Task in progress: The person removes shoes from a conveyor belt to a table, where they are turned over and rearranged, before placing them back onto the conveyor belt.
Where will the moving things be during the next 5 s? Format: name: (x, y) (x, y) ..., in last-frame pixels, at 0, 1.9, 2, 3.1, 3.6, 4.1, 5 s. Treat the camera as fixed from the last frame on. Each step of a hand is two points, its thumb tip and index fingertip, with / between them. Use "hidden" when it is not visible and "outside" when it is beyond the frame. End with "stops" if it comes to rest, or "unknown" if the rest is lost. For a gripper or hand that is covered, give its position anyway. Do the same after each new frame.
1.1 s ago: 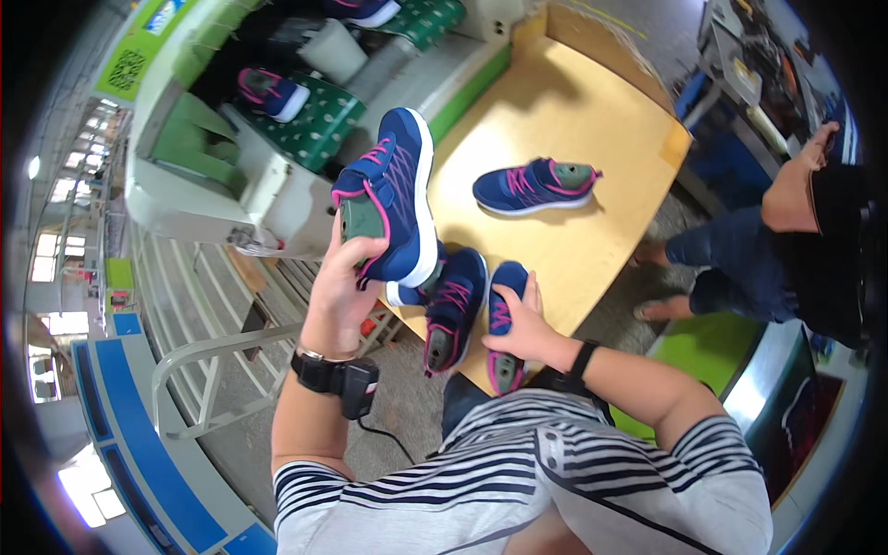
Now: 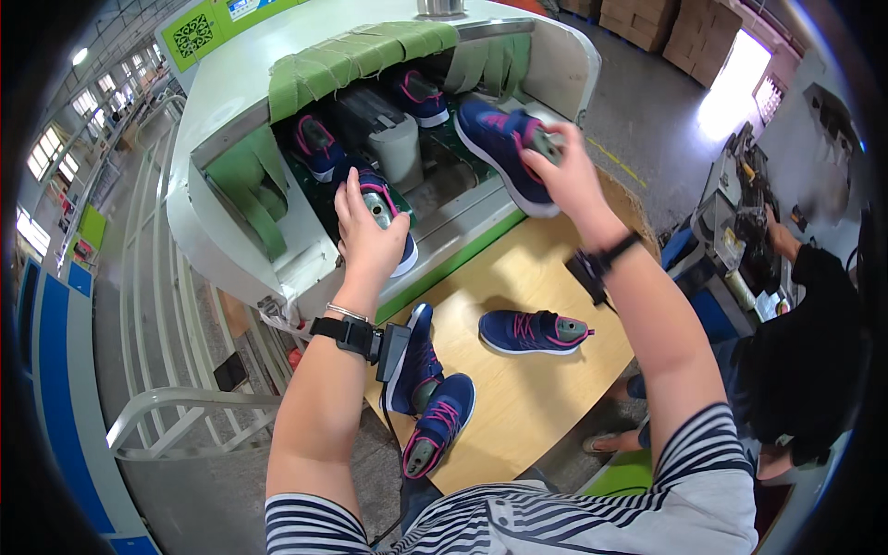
navy sneaker with pink laces: (382, 222) (331, 156) (331, 156) (331, 156) (331, 156) (331, 156) hidden
navy sneaker with pink laces: (511, 153) hidden hidden (434, 98) hidden hidden hidden
navy sneaker with pink laces: (438, 423) (456, 385) (455, 387) (379, 216) (369, 216) (321, 152) (321, 152)
navy sneaker with pink laces: (412, 361) (412, 361) (412, 361) (412, 361) (412, 361) (415, 345) (464, 350)
navy sneaker with pink laces: (534, 332) (513, 395) (513, 397) (491, 144) (438, 104) stops
navy sneaker with pink laces: hidden (517, 303) (517, 303) (517, 303) (517, 303) (520, 401) (481, 434)
left hand: (400, 217)/(349, 171) (480, 435)/(443, 387) (479, 435)/(442, 386) (406, 229)/(347, 211) (387, 203)/(332, 191) (430, 397)/(408, 339) (450, 355)/(459, 364)
right hand: (527, 155)/(550, 133) (520, 431)/(534, 387) (521, 431)/(536, 387) (507, 154)/(517, 121) (514, 236)/(541, 212) (534, 432)/(538, 398) (527, 455)/(546, 414)

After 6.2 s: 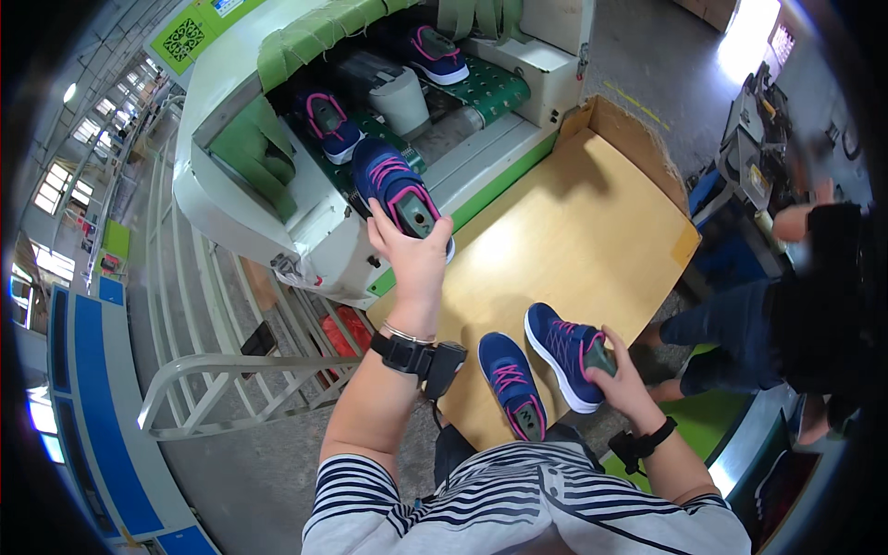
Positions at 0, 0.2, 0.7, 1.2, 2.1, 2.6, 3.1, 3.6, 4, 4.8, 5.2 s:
navy sneaker with pink laces: (400, 194) (388, 186) (378, 177) (373, 166) (342, 154) (342, 154) (342, 154) (342, 154) (342, 154) hidden hidden
navy sneaker with pink laces: (512, 387) (512, 387) (512, 387) (512, 387) (512, 387) (514, 377) (546, 356) (552, 320) (507, 99) (500, 92) (500, 92)
navy sneaker with pink laces: (569, 357) (558, 278) (473, 78) (450, 83) (450, 83) (450, 83) (450, 83) (450, 83) (450, 83) hidden hidden
navy sneaker with pink laces: hidden hidden (572, 226) (572, 226) (487, 219) (423, 346) (434, 350) (437, 324) (380, 190) (370, 163) (370, 163)
navy sneaker with pink laces: hidden hidden hidden hidden hidden hidden hidden hidden (572, 282) (572, 282) (463, 353)
left hand: (447, 216)/(372, 201) (443, 207)/(366, 191) (418, 181)/(350, 176) (385, 150)/(342, 153) (474, 393)/(449, 340) (449, 346)/(404, 309) (461, 386)/(414, 348) (427, 347)/(413, 303) (403, 209)/(341, 187) (394, 223)/(353, 192) (449, 377)/(431, 353)
right hand: (588, 375)/(604, 327) (593, 296)/(612, 248) (503, 92)/(506, 50) (506, 154)/(531, 120) (496, 223)/(526, 227) (481, 372)/(490, 324) (552, 387)/(566, 345) (566, 338)/(583, 306) (527, 112)/(543, 78) (529, 83)/(536, 64) (558, 412)/(568, 379)

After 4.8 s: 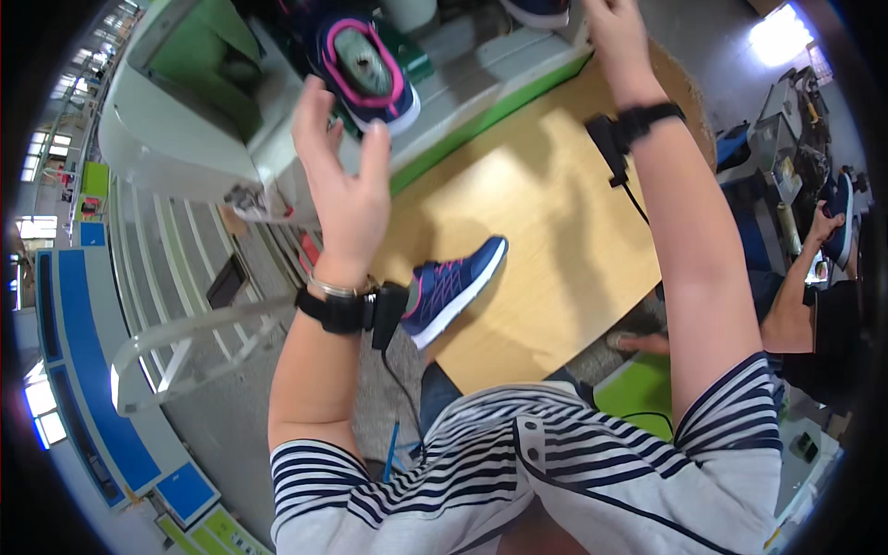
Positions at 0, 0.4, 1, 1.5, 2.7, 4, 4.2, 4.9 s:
navy sneaker with pink laces: (455, 289) (460, 286) (540, 327) (528, 319) stops
left hand: (389, 137)/(338, 96) (440, 312)/(421, 283) (424, 308)/(433, 253) (435, 271)/(435, 235) (442, 278)/(450, 227) (438, 285)/(445, 231) stops
right hand: outside (552, 361)/(567, 326) (503, 334)/(540, 319) (438, 457)/(439, 457) (426, 458)/(425, 458) stops

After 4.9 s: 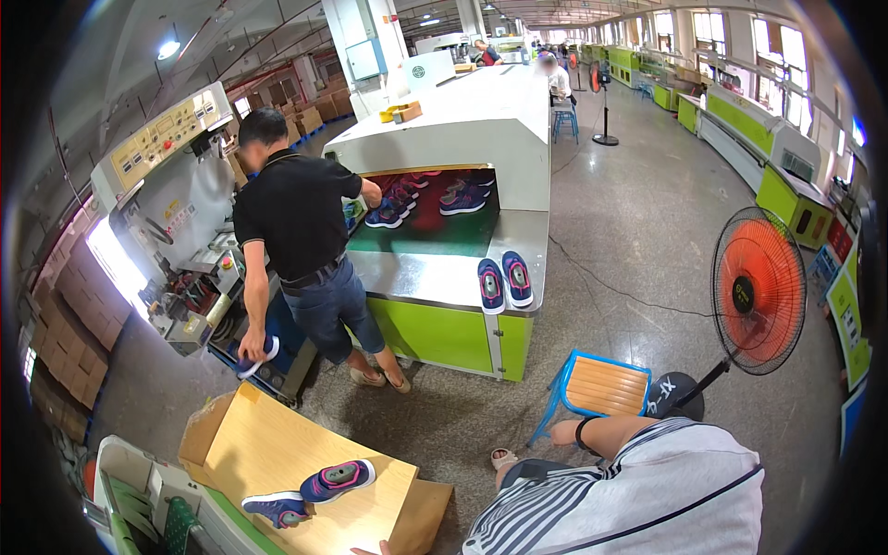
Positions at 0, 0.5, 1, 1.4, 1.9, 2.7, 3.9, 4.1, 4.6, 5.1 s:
navy sneaker with pink laces: (276, 509) (276, 509) (276, 509) (276, 509) (276, 509) (318, 537) (326, 512) (324, 510) (324, 511) hidden
navy sneaker with pink laces: hidden hidden hidden hidden hidden hidden (239, 460) (239, 460) (257, 445) (268, 519)
left hand: (385, 539)/(352, 550) (384, 538)/(351, 549) (389, 544)/(357, 554) (393, 537)/(360, 548) (385, 535)/(355, 545) (362, 533)/(368, 549) (356, 493)/(335, 516) (357, 492)/(335, 514) (354, 492)/(334, 514) (273, 542)/(284, 519)
right hand: (556, 445)/(561, 444) (555, 445)/(560, 443) (559, 447)/(562, 443) (544, 434)/(544, 431) (390, 456)/(381, 448) (307, 468)/(297, 457) (298, 449)/(293, 447) (277, 461)/(248, 458) (269, 443)/(264, 429) (312, 494)/(288, 491)

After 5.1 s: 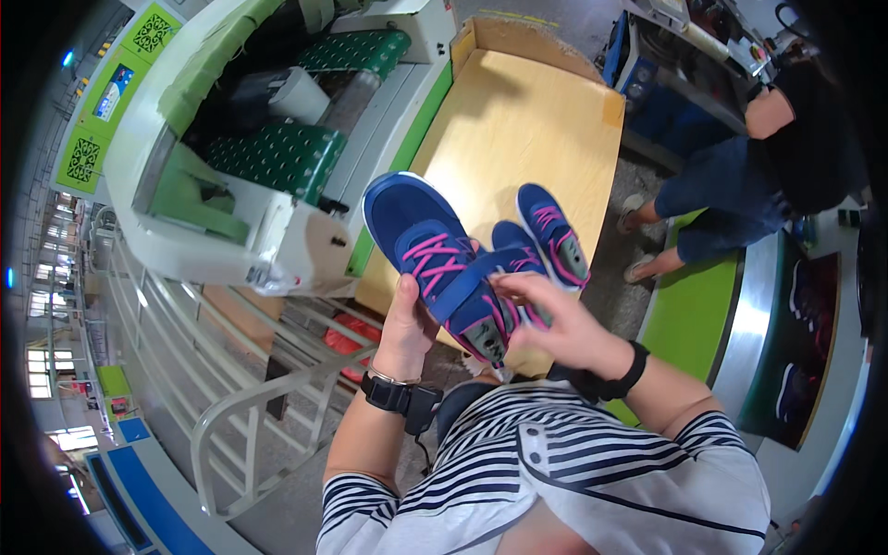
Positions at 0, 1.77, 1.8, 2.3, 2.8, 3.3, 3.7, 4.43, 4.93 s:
navy sneaker with pink laces: hidden (485, 296) (485, 296) (485, 296) (485, 296) (460, 300) (461, 282) (456, 280) (464, 306)
navy sneaker with pink laces: (552, 236) (552, 236) (552, 236) (544, 240) (527, 267) (534, 260) stops
navy sneaker with pink laces: (441, 271) (605, 236) (613, 231) (580, 215) (572, 244) (575, 244) (577, 252) (569, 263) (569, 263)
navy sneaker with pink laces: hidden hidden hidden hidden hidden hidden hidden (528, 97) (547, 110)
left hand: (398, 278)/(449, 243) (482, 230)/(483, 224) (479, 213)/(480, 212) (563, 259)/(556, 237) (528, 279)/(535, 252) (439, 285)/(452, 306) (454, 268)/(458, 282) (456, 270)/(426, 249) (501, 226)/(464, 216)
right hand: (509, 335)/(502, 271) (595, 272)/(619, 246) (606, 262)/(629, 238) (582, 253)/(603, 218) (553, 282)/(578, 247) (562, 273)/(586, 245) (560, 275)/(591, 251) (555, 111)/(575, 108) (567, 132)/(565, 88)

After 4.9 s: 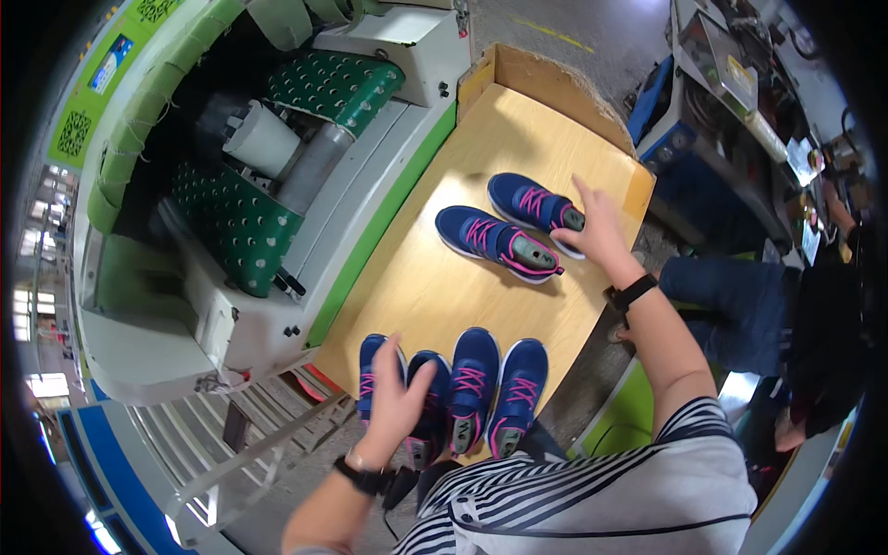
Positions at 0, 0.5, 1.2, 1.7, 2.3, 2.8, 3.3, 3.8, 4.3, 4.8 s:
navy sneaker with pink laces: (498, 243) (482, 252) (374, 364) (344, 392) stops
navy sneaker with pink laces: (537, 211) (547, 271) (388, 424) (370, 438) stops
left hand: (430, 369)/(397, 339) (507, 263)/(495, 243) (400, 376)/(379, 338) (320, 474)/(319, 470) (347, 501)/(345, 496) (302, 515)/(303, 511) (302, 516)/(304, 511) (307, 513)/(308, 510) (304, 513)/(306, 512) (300, 510)/(303, 509)
right hand: (558, 237)/(572, 178) (553, 278)/(563, 252) (418, 423)/(439, 386) (463, 490)/(468, 475) (492, 471)/(497, 467) (387, 489)/(391, 486) (386, 480)/(393, 476) (355, 506)/(364, 501) (382, 514)/(392, 509) (381, 516)/(389, 511)

